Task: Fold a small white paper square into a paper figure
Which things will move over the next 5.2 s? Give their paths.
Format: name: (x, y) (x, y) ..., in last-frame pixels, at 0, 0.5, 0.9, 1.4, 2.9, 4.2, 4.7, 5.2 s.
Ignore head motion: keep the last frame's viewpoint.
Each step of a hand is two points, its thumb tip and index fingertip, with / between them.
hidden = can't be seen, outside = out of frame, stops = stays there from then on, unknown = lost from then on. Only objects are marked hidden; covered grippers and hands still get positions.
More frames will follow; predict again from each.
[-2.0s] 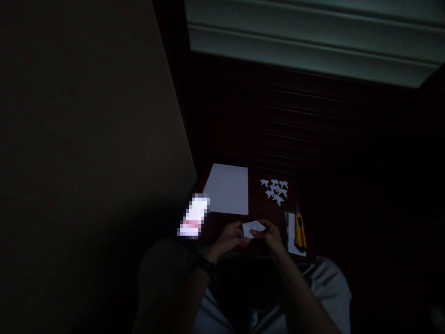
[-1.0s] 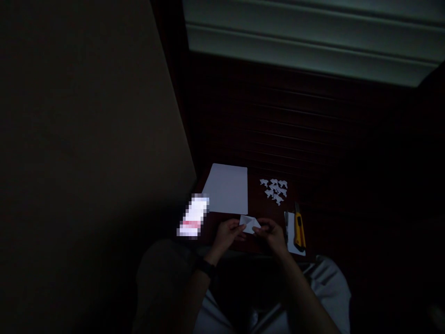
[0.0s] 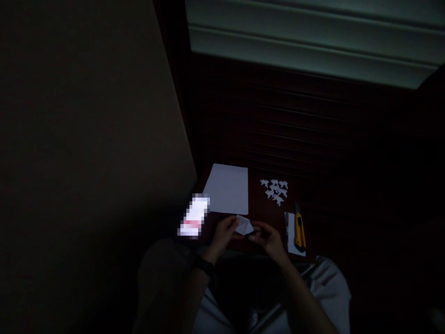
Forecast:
right hand: (253, 237)/(253, 224) (250, 237)/(248, 232) (248, 240)/(246, 237) (249, 238)/(246, 237) (250, 235)/(252, 236) (256, 232)/(259, 222) (254, 237)/(256, 219) (251, 237)/(249, 235)

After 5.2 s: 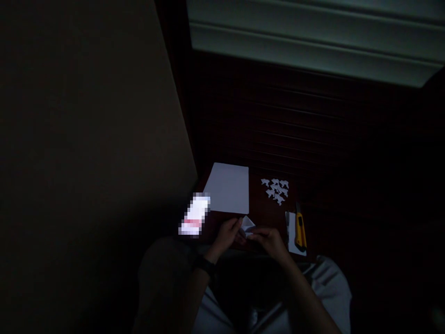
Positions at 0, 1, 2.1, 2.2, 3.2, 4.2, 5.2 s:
left hand: (242, 220)/(245, 227) (241, 219)/(245, 227) (244, 223)/(246, 226) (244, 223)/(246, 227) (245, 224)/(247, 225) (248, 230)/(247, 221) (249, 233)/(249, 217)
right hand: (252, 236)/(249, 234) (252, 232)/(250, 233) (250, 234)/(253, 230) (249, 236)/(252, 231) (250, 232)/(251, 229) (254, 232)/(254, 227) (254, 233)/(251, 225)

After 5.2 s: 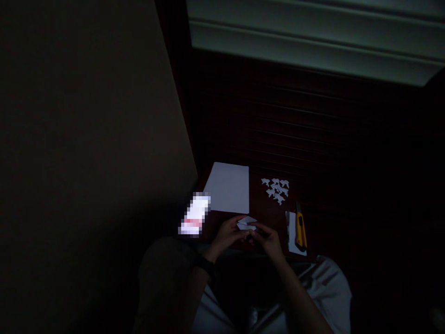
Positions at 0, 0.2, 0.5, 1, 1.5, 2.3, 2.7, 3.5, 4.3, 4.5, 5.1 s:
small folded white paper: (247, 224) (246, 224) (248, 226) (248, 228) (247, 230) (247, 230) (248, 229) (246, 230) stops
left hand: (249, 232)/(248, 217) (249, 232)/(248, 217) (249, 233)/(249, 219) (249, 233)/(249, 226) (247, 230)/(249, 230) (246, 227)/(249, 228) (247, 229)/(248, 228) (249, 233)/(247, 230) (249, 231)/(247, 222) (250, 232)/(249, 220) (249, 233)/(245, 233)

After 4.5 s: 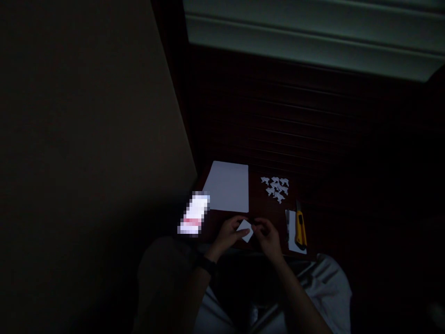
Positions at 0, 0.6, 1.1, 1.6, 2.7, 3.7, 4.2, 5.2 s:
left hand: (249, 231)/(248, 219) (249, 232)/(245, 232) (250, 231)/(247, 230) (251, 231)/(251, 229) (250, 228)/(249, 226) (245, 225)/(245, 222) (242, 223)/(243, 221) (247, 230)/(246, 226)
right hand: (257, 227)/(256, 221) (252, 234)/(254, 223) (251, 236)/(252, 226) (250, 238)/(249, 227) (249, 234)/(247, 220) (249, 225)/(250, 225) (248, 227)/(249, 226) (252, 228)/(249, 226)

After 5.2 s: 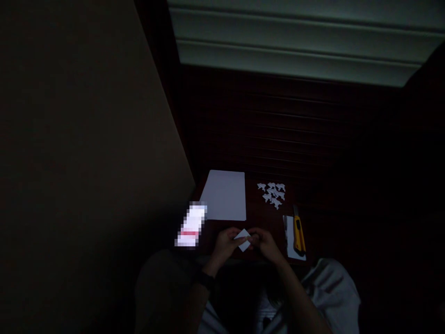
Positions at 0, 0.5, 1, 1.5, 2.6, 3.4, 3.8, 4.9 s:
left hand: (245, 238)/(244, 235) (244, 239)/(242, 232) (244, 244)/(239, 237) (245, 243)/(239, 238) (239, 231)/(240, 228) (239, 232)/(240, 227) (240, 234)/(242, 229) (242, 239)/(244, 231)

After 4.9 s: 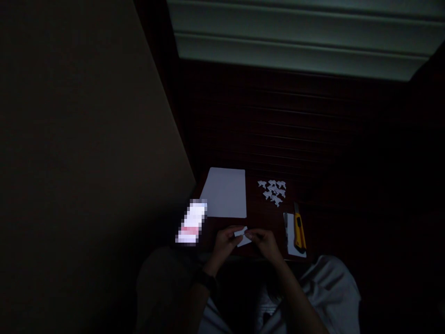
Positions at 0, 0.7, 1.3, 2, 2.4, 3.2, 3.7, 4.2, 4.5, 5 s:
left hand: (243, 236)/(244, 228) (242, 232)/(243, 227) (242, 233)/(244, 230) (243, 235)/(245, 233) (244, 236)/(246, 232) (246, 237)/(244, 236) (245, 237)/(244, 236) (246, 238)/(243, 238) (246, 242)/(242, 235) (248, 240)/(244, 232)

